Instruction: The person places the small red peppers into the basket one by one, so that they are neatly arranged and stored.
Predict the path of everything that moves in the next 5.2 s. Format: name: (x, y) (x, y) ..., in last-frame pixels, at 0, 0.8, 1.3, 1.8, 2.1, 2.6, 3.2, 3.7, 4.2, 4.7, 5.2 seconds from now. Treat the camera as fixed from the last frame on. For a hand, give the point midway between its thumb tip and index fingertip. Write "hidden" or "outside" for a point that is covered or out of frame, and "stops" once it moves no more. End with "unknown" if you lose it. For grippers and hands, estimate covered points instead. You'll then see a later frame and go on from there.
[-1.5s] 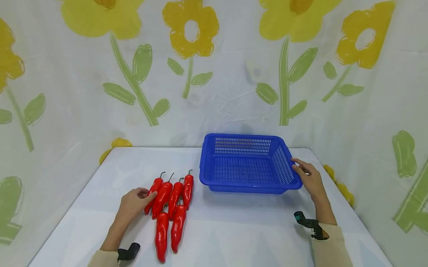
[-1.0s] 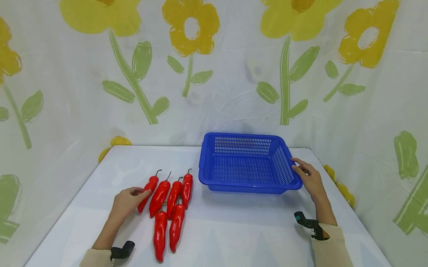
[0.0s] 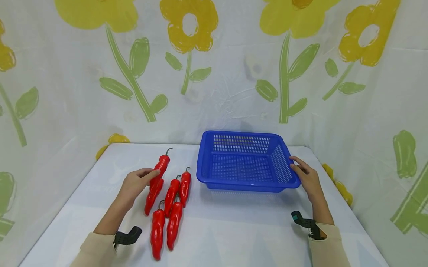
small red pepper: (159, 170) (182, 167) (193, 160) (209, 152) (219, 147) (237, 147) (257, 150) (266, 151) (268, 150) (266, 160) (272, 171)
left hand: (155, 173) (176, 166) (187, 159) (204, 150) (214, 146) (232, 144) (254, 148) (262, 149) (264, 148) (264, 159) (267, 163)

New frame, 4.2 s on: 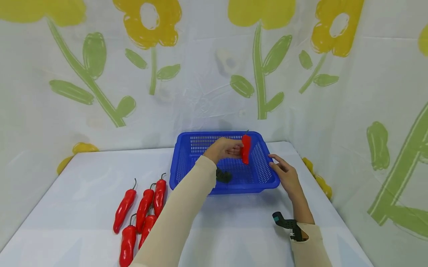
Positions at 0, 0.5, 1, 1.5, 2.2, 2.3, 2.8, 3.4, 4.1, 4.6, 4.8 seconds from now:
small red pepper: (246, 149) (246, 159) (252, 170) stops
left hand: (242, 147) (244, 159) (247, 163) (246, 157) (241, 156) (237, 155) (214, 156) (185, 162) (141, 179) (124, 190) (120, 193)

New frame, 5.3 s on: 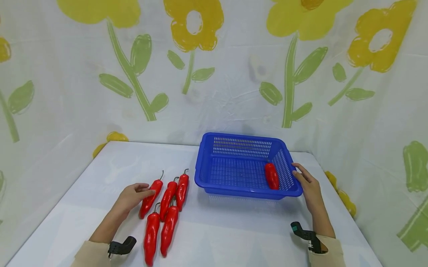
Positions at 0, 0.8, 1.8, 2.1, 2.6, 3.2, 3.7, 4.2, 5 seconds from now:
small red pepper: (150, 197) (155, 193) (172, 174) (181, 168) (198, 162) (220, 153) (237, 157) (249, 158) (260, 164)
left hand: (148, 190) (152, 187) (168, 168) (177, 162) (194, 155) (217, 148) (234, 152) (245, 153) (257, 158)

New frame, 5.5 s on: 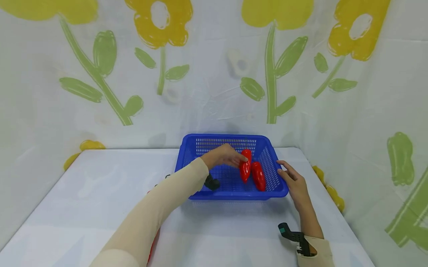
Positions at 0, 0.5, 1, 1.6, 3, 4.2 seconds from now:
small red pepper: (245, 165) (245, 169) (245, 174) stops
left hand: (243, 160) (242, 163) (243, 168) (242, 165) (204, 149) (147, 172)

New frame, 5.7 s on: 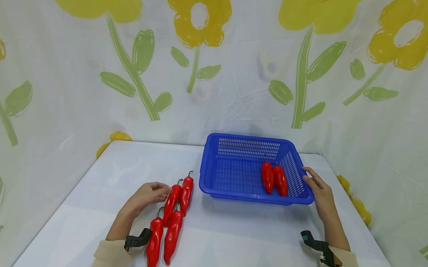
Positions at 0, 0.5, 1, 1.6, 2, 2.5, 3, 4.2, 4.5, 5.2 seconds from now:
small red pepper: (172, 202) (171, 203) (171, 202) (166, 194) (169, 191) (173, 187) (178, 186) (203, 161) (214, 160) (232, 154)
left hand: (168, 192) (170, 196) (169, 196) (162, 187) (165, 182) (167, 178) (170, 177) (197, 154) (207, 152) (226, 146)

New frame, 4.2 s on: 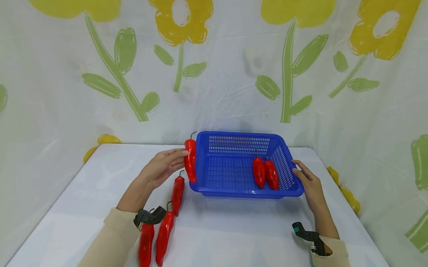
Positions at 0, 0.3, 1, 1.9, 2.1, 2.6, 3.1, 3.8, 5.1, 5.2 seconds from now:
small red pepper: (191, 159) (201, 157) (219, 150) (237, 157) (240, 158) (244, 165) (246, 168) (247, 171) (250, 173) (250, 173)
left hand: (186, 152) (196, 150) (215, 143) (235, 150) (239, 153) (242, 159) (244, 161) (246, 165) (234, 150) (229, 149)

